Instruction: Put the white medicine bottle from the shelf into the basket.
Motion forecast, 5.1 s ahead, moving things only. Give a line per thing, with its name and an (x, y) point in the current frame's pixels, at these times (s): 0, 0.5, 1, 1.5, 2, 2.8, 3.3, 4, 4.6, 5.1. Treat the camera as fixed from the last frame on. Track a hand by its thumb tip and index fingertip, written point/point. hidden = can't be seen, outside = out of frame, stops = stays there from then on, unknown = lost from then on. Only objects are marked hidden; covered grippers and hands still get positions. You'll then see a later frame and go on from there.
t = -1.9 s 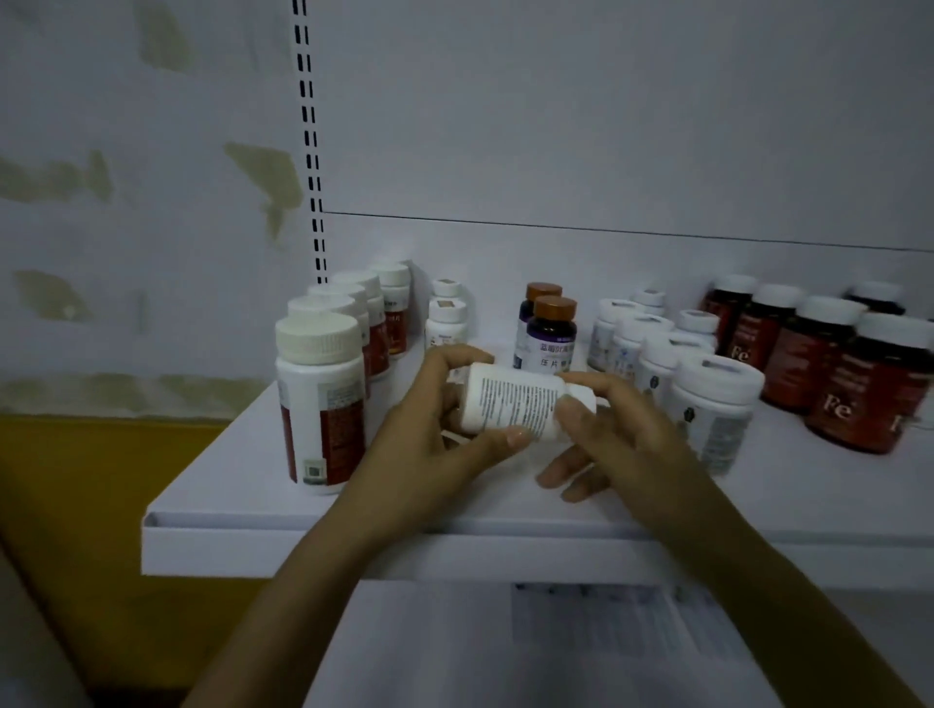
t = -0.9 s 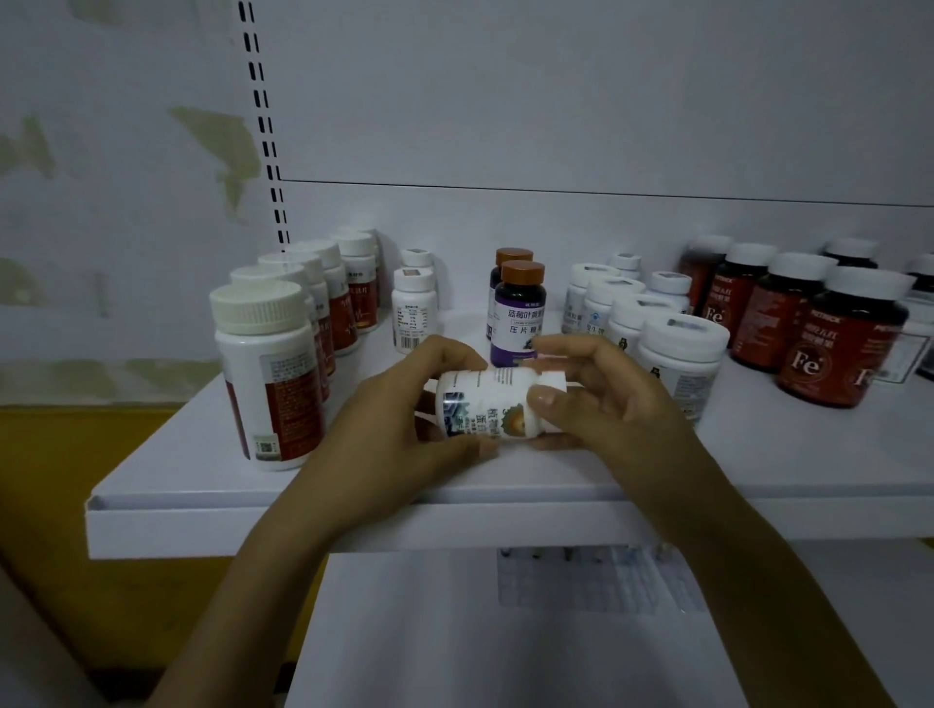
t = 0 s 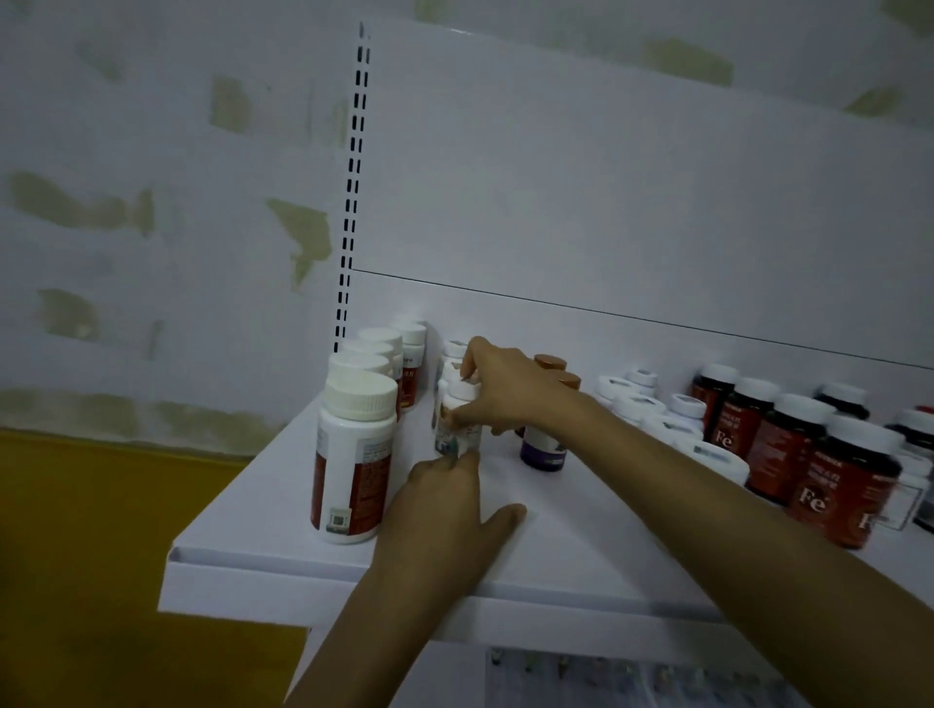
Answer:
small white medicine bottle: (454, 350) (454, 350) (453, 351) (524, 435) (540, 492) (540, 490) (548, 502) hidden hidden hidden
left hand: (527, 492)/(487, 434) (532, 492)/(489, 423) (525, 487)/(490, 432) (551, 487)/(513, 401) (511, 438)/(519, 454) (522, 504)/(532, 457) (547, 539)/(549, 462) unknown
right hand: (447, 416)/(464, 371) (472, 314)/(496, 315) (437, 344)/(458, 345) (570, 405)/(555, 405) (575, 468)/(546, 471) (538, 515)/(547, 458) (564, 469)/(551, 466) unknown

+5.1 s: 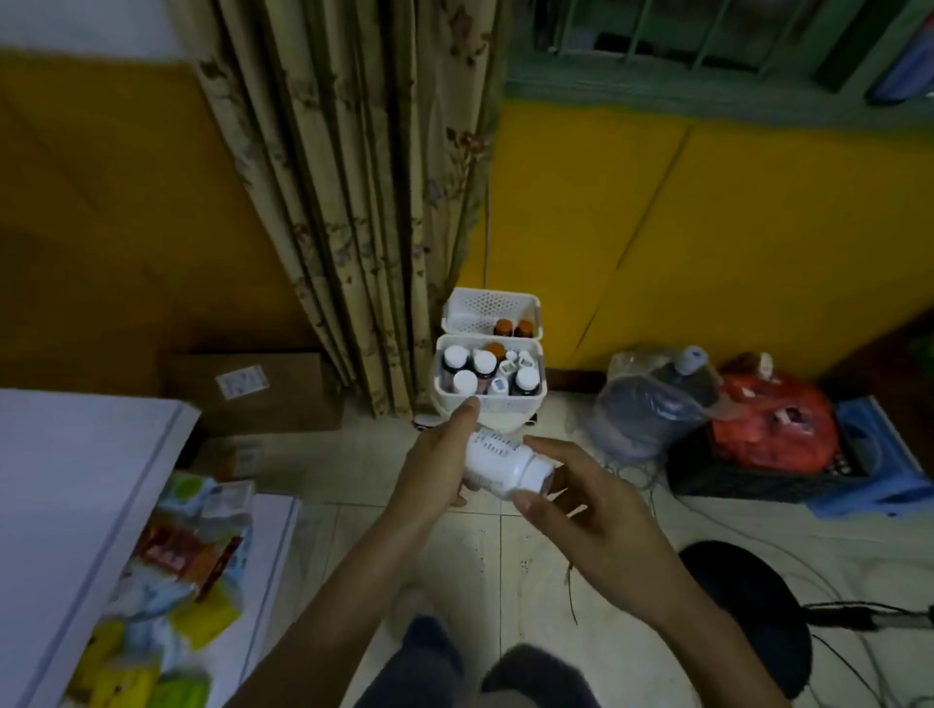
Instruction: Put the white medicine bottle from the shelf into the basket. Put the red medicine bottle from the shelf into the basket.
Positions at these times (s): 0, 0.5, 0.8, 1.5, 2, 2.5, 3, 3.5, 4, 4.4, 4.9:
small white medicine bottle: (508, 466) (518, 297) (492, 278) (483, 309) (481, 294) hidden hidden hidden hidden hidden hidden
left hand: (467, 392)/(487, 423) (477, 320)/(470, 310) (481, 321)/(466, 309) (481, 330)/(461, 315) (452, 361)/(420, 325) unknown
right hand: (520, 493)/(520, 442) (522, 311)/(531, 307) (491, 287)/(494, 279) (486, 316)/(474, 305) (449, 348)/(433, 308) unknown

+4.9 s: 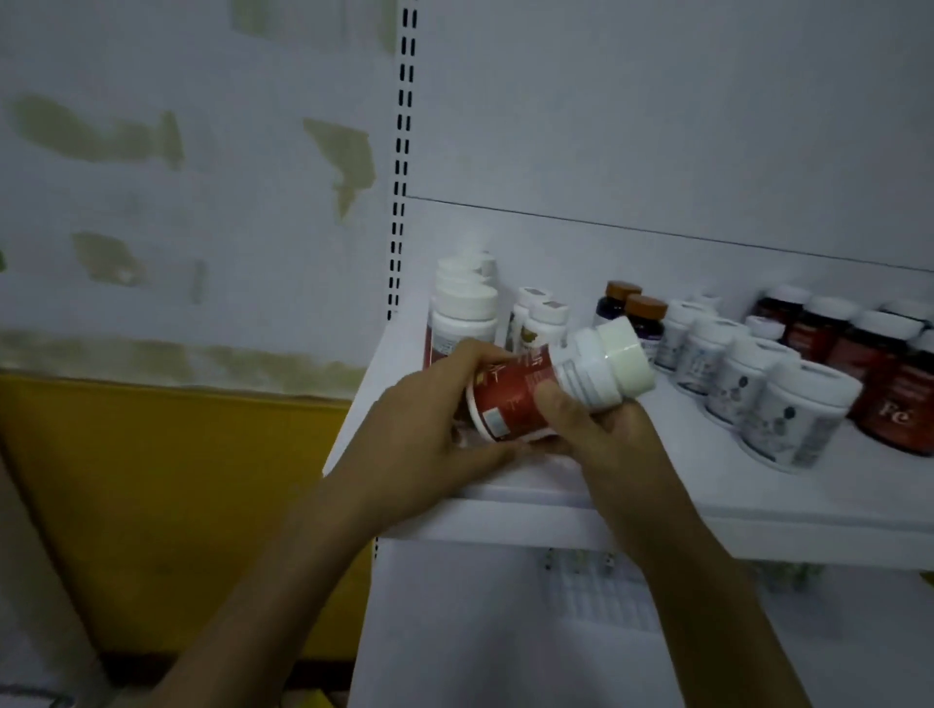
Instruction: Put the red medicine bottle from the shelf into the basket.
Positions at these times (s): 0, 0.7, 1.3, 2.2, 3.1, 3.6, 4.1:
red-labeled bottle with cream cap: (559, 382) (539, 382) (477, 380) (500, 381) (476, 375) stops
red-labeled bottle with white cap: (461, 324) (461, 324) (461, 324) (378, 309) (373, 409) (636, 572) (639, 588)
left hand: (545, 455)/(519, 366) (520, 453)/(503, 360) (458, 435)/(464, 384) (400, 322)/(359, 287) (373, 447)/(369, 347) outside/(542, 525) outside/(552, 517)
right hand: (526, 388)/(541, 352) (519, 406)/(544, 354) (457, 420)/(496, 336) (473, 417)/(517, 353) (434, 560)/(433, 454) (739, 625)/(588, 489) (773, 557)/(668, 443)

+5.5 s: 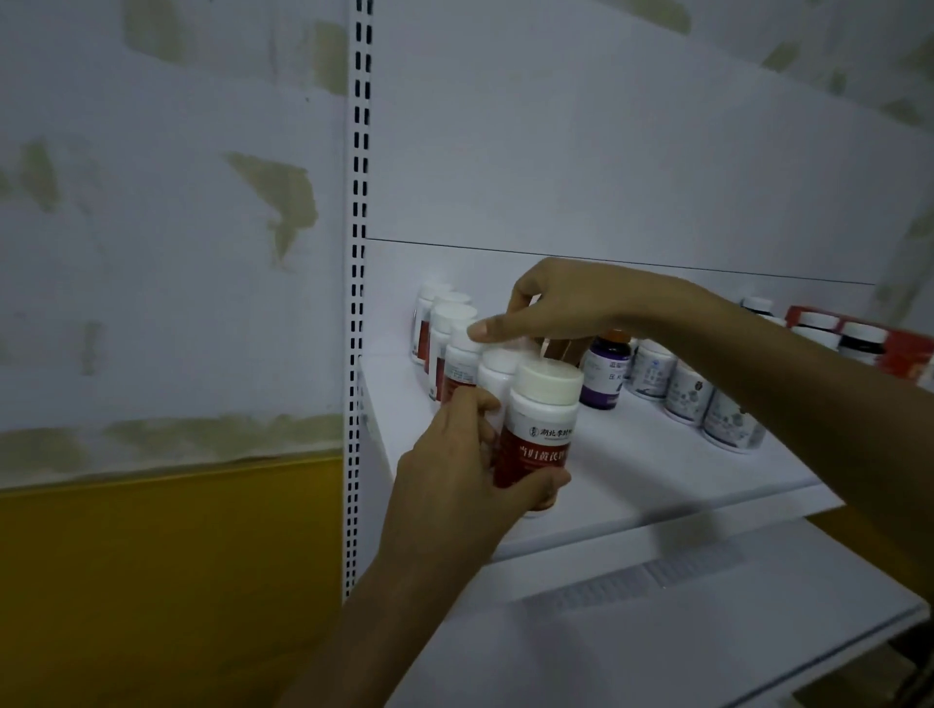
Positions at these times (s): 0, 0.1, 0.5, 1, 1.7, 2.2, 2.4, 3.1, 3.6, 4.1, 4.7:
red-labeled bottle with white cap: (463, 365) (463, 365) (461, 365) (402, 307) (398, 283) (395, 283) (413, 294) (468, 377) stops
red-labeled bottle with white cap: (444, 347) (444, 347) (444, 347) (444, 347) (444, 347) (444, 347) (444, 347) (444, 347) (439, 342) (420, 291) (588, 348)
left hand: (575, 474)/(511, 411) (567, 469)/(510, 410) (563, 458)/(495, 389) (359, 329)/(376, 309) (359, 320)/(335, 280) (400, 345)/(347, 290) (423, 349)/(372, 288) (465, 399)/(453, 367) (431, 384)/(422, 346) (375, 312)/(385, 301) (480, 385)/(437, 323)
right hand: (470, 328)/(509, 333) (465, 306)/(501, 313) (438, 331)/(495, 320) (444, 252)/(418, 247) (461, 285)/(410, 214) (449, 252)/(406, 207) (447, 237)/(419, 228) (451, 315)/(478, 314) (420, 313)/(459, 297) (452, 256)/(430, 211) (639, 364)/(581, 266)

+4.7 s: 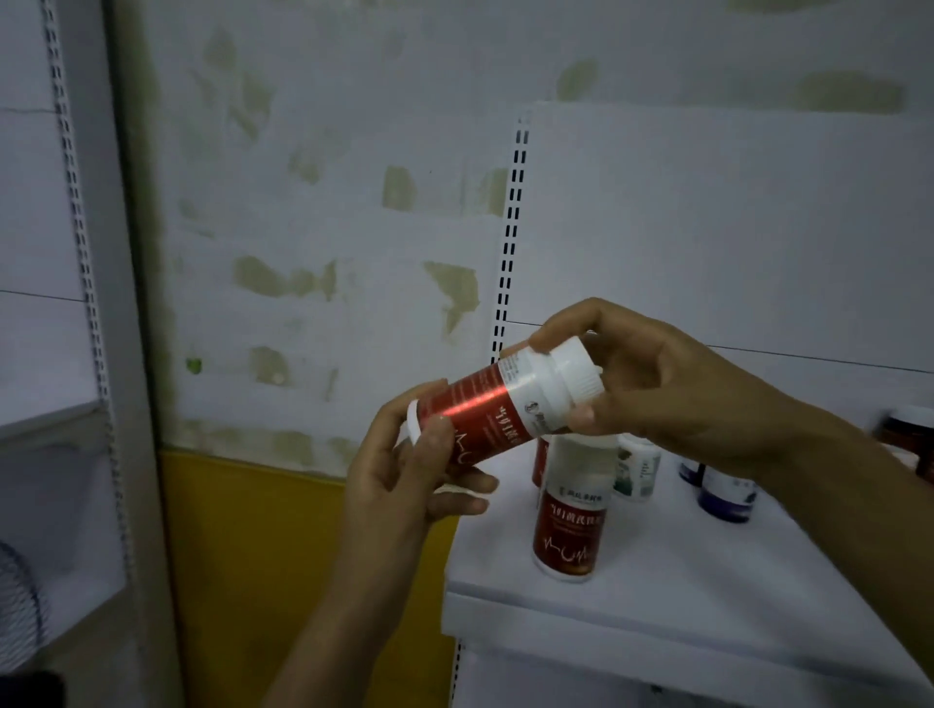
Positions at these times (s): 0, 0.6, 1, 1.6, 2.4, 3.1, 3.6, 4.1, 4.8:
red-labeled bottle with white cap: (504, 404) (518, 428) (481, 363) (519, 367) (524, 408) (524, 408) (524, 408) (524, 408) hidden
red-labeled bottle with white cap: hidden hidden hidden (526, 359) (548, 401) (497, 359) (464, 350) (495, 274) (739, 334)
left hand: (446, 423)/(450, 381) (493, 453)/(446, 393) (470, 417)/(430, 341) (523, 405)/(534, 384) (525, 424)/(530, 421) (465, 358)/(467, 354) (462, 347)/(475, 340) (491, 285)/(500, 250) (725, 419)/(772, 238)
right hand: (573, 429)/(535, 348) (567, 467)/(546, 364) (545, 380)/(515, 305) (523, 352)/(542, 341) (534, 369)/(580, 373) (514, 331)/(518, 324) (492, 330)/(491, 311) (545, 291)/(548, 252) (928, 482)/outside

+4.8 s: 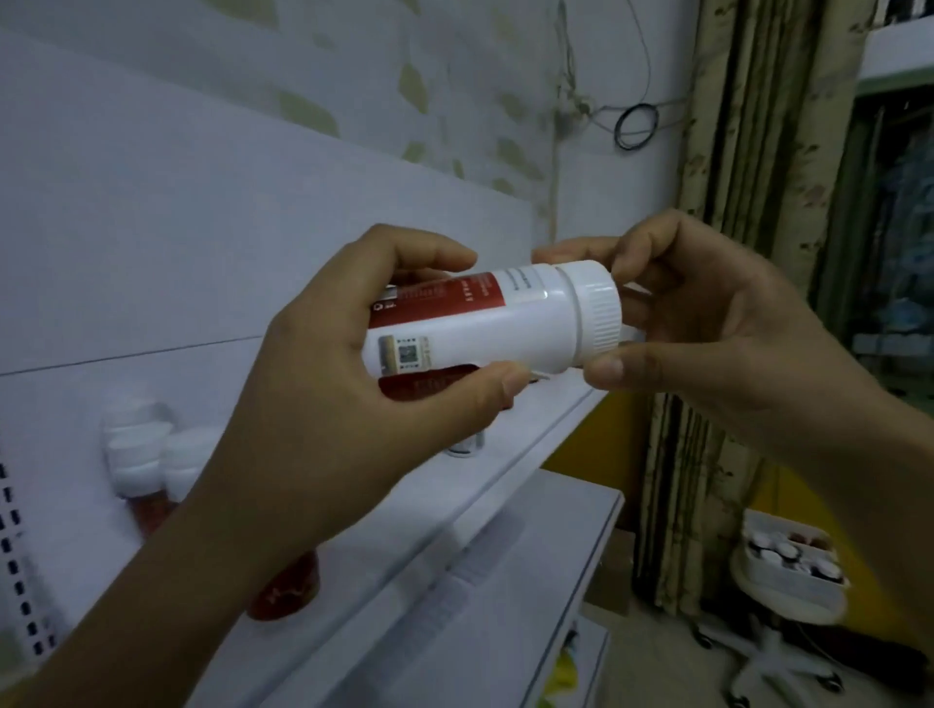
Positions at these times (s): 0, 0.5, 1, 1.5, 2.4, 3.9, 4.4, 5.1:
red-labeled bottle with white cap: (493, 330) outside outside (836, 590) (844, 482) (754, 506) (761, 532) (761, 524)
left hand: (534, 388)/(480, 261) outside outside (843, 584)/(806, 559) (823, 473)/(815, 474) (781, 509)/(749, 499) (794, 530)/(763, 522) (800, 530)/(767, 521)
right hand: (602, 379)/(608, 283) outside outside (869, 603)/(877, 595) (857, 476)/(849, 478) (747, 503)/(750, 501) (758, 530)/(755, 527) (764, 532)/(758, 518)

